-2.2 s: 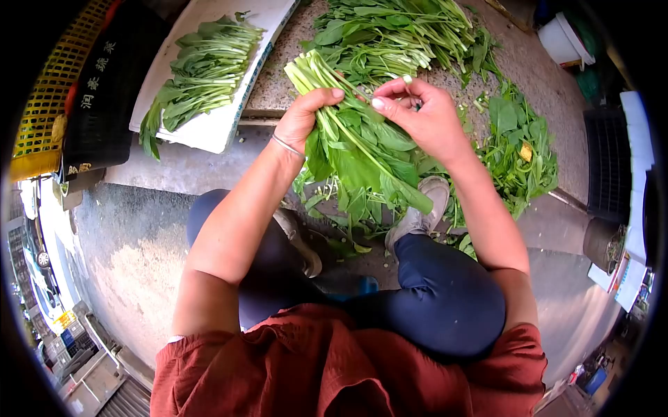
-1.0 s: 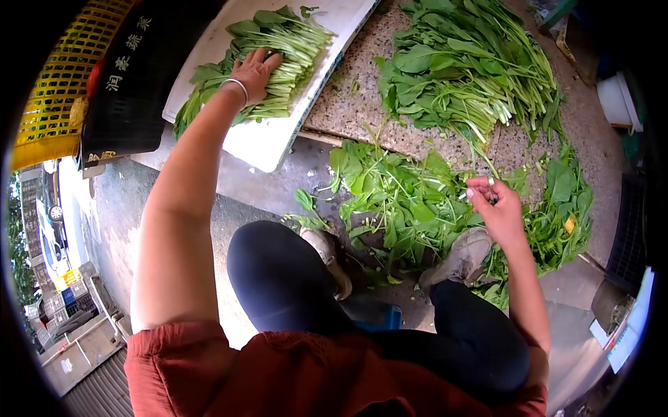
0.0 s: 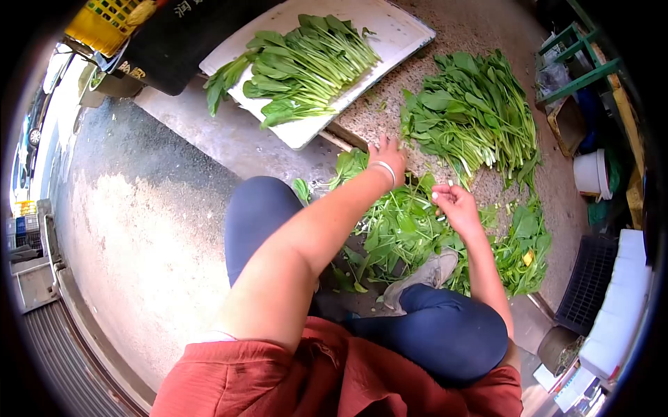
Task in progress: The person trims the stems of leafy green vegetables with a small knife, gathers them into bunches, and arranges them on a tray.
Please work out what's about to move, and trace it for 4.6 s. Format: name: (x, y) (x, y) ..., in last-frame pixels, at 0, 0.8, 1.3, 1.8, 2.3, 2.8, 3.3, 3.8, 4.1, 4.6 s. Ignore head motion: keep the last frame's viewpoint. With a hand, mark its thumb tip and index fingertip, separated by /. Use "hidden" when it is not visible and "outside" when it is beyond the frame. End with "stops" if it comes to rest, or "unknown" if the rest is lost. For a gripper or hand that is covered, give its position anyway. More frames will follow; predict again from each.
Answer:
small green-handled knife: hidden (428, 253) (466, 196) (487, 156) (492, 164) (477, 172) (471, 179) (465, 202) (454, 204) (476, 177)
bunch of leafy greens: (301, 90) (290, 100) (288, 82) (294, 84) stops
bunch of leafy greens: hidden hidden hidden hidden hidden hidden hidden (436, 171) (436, 175) (416, 148)
left hand: (400, 178)/(404, 149) (309, 111)/(310, 119) (293, 93)/(290, 99) (414, 116)/(413, 120) (425, 139)/(427, 138) (431, 171)/(435, 163) (432, 172)/(436, 163) (444, 174)/(438, 177) (443, 178)/(439, 181) (427, 153)/(420, 150)
right hand: (434, 195)/(433, 191) (404, 256)/(404, 248) (422, 212)/(420, 209) (487, 158)/(484, 151) (487, 161)/(489, 162) (473, 171)/(479, 166) (468, 181)/(471, 178) (477, 173)/(455, 172) (457, 175)/(442, 168) (468, 177)/(482, 169)

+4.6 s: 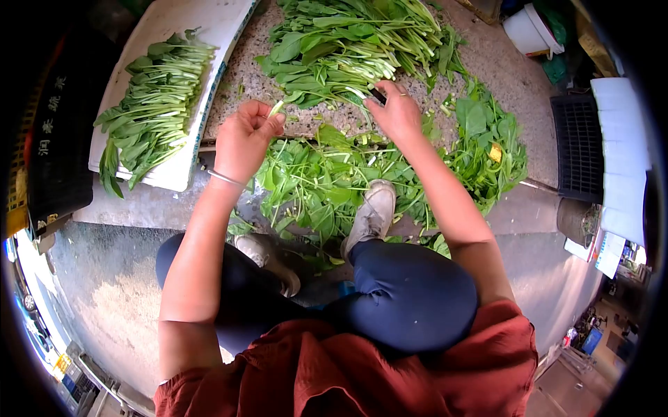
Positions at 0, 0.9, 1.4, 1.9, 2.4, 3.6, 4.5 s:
small green-handled knife: (378, 96) (348, 102) (352, 127) (353, 152) (358, 168) (384, 112) (368, 122)
bunch of leafy greens: (267, 121) (270, 113) (303, 133) (293, 138) (299, 141) (278, 131) (301, 130)
left hand: (282, 117)/(275, 119) (286, 109)/(280, 115) (311, 136)/(318, 119) (313, 134)/(316, 136) (317, 134)/(323, 144) (293, 121)/(297, 125) (315, 133)/(306, 117)
right hand: (366, 103)/(381, 84) (339, 105)/(348, 97) (325, 145)/(331, 144) (343, 114)/(317, 121) (330, 127)/(313, 121) (364, 93)/(366, 96) (327, 133)/(331, 125)

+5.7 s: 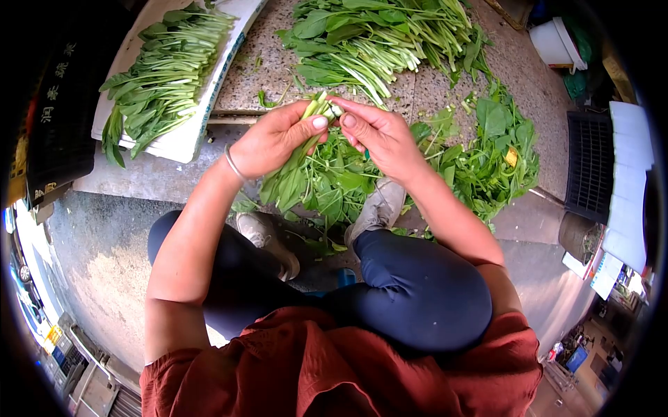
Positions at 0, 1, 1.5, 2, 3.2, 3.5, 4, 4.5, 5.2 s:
small green-handled knife: (365, 149) (415, 85) (434, 105) (377, 123) (373, 130) (385, 94) (389, 76) (383, 76) (391, 71)
bunch of leafy greens: (299, 146) (287, 130) (306, 98) (298, 136) (288, 152) (281, 154) (293, 147) stops
left hand: (326, 120)/(329, 129) (321, 101)/(317, 102) (328, 101)/(315, 82) (341, 116)/(331, 99) (325, 172)/(325, 141) (328, 140)/(323, 110) (331, 134)/(319, 127) (327, 132)/(313, 129) (326, 132)/(314, 129)
right hand: (343, 117)/(329, 99) (388, 85)/(395, 78) (387, 97)/(392, 75) (371, 103)/(350, 93) (338, 155)/(333, 141) (366, 99)/(364, 92) (385, 81)/(387, 71) (383, 89)/(387, 72) (380, 85)/(386, 77)

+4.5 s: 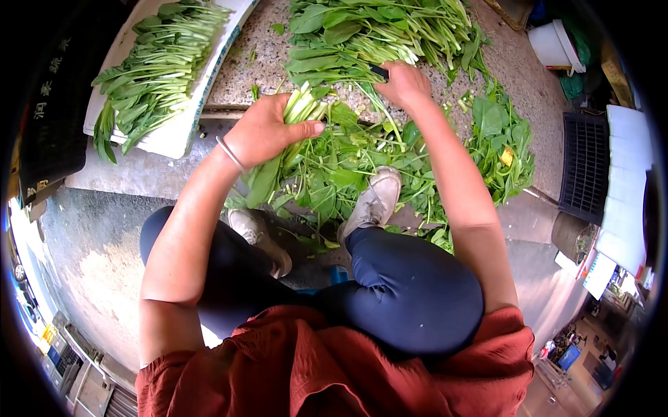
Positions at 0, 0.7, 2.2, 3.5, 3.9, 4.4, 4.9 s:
small green-handled knife: (380, 72) (388, 67) (384, 97) hidden (408, 136) (407, 153) (357, 156)
bunch of leafy greens: (282, 144) (281, 144) (284, 140) (291, 151) (282, 142) (301, 152) (282, 156)
long leafy green stalk: (384, 109) (384, 109) hidden hidden (386, 113) (362, 162) (311, 138)
left hand: (322, 128)/(307, 124) (321, 128)/(308, 125) (320, 122)/(323, 109) (326, 153)/(318, 131) (311, 101)/(307, 96) (338, 170)/(335, 145) (320, 133)/(318, 120)
right hand: (379, 85)/(384, 69) (376, 81)/(383, 74) (352, 95)/(343, 89) (347, 102)/(336, 93) (393, 145)/(404, 142) (376, 169)/(376, 151) (345, 120)/(321, 115)

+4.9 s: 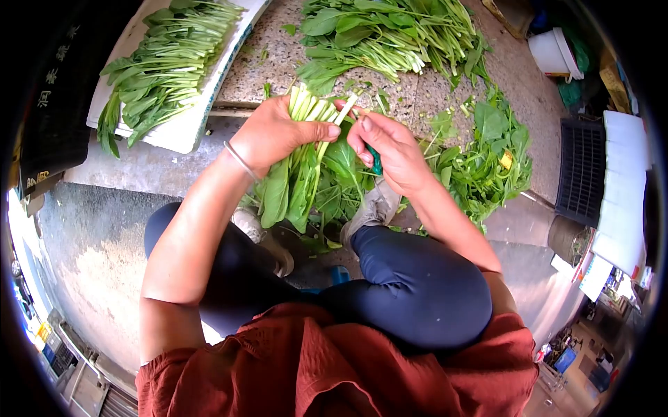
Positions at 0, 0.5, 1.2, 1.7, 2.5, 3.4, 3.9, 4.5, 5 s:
small green-handled knife: (373, 154) (406, 77) (414, 69) (402, 83) (395, 116) (391, 83) (382, 126) (391, 91) (393, 83)
bunch of leafy greens: (301, 151) (309, 158) (303, 144) (297, 142) (311, 134) (300, 143) stops
left hand: (340, 131)/(337, 119) (338, 123)/(340, 115) (335, 120)/(336, 107) (331, 112)/(328, 103) (339, 138)/(329, 120) (345, 126)/(337, 117) (340, 125)/(335, 113) stops
right hand: (363, 119)/(338, 114) (390, 79)/(405, 70) (392, 62)/(394, 63) (382, 94)/(383, 92) (357, 132)/(357, 127) (381, 86)/(389, 79) (388, 144)/(385, 144) (379, 94)/(391, 79) (382, 86)/(394, 78)

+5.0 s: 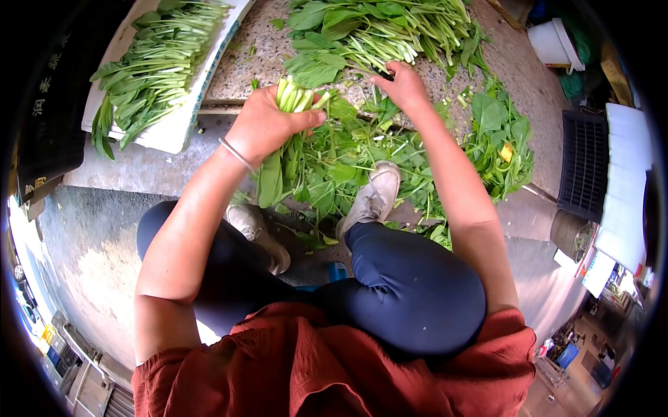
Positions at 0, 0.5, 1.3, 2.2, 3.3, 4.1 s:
small green-handled knife: (385, 74) (401, 82) (378, 99) (372, 133) (374, 105) (378, 106)
bunch of leafy greens: (283, 136) (280, 135) (285, 129) (286, 147) (274, 145) (265, 144)
left hand: (323, 117)/(318, 104) (322, 116)/(315, 104) (316, 133)/(325, 108) (324, 136)/(325, 115) (308, 132)/(314, 109) (300, 118)/(301, 97)
right hand: (374, 77)/(387, 69) (382, 64)/(384, 67) (350, 108)/(351, 101) (350, 103)/(332, 96) (341, 106)/(341, 102) (352, 122)/(355, 118)

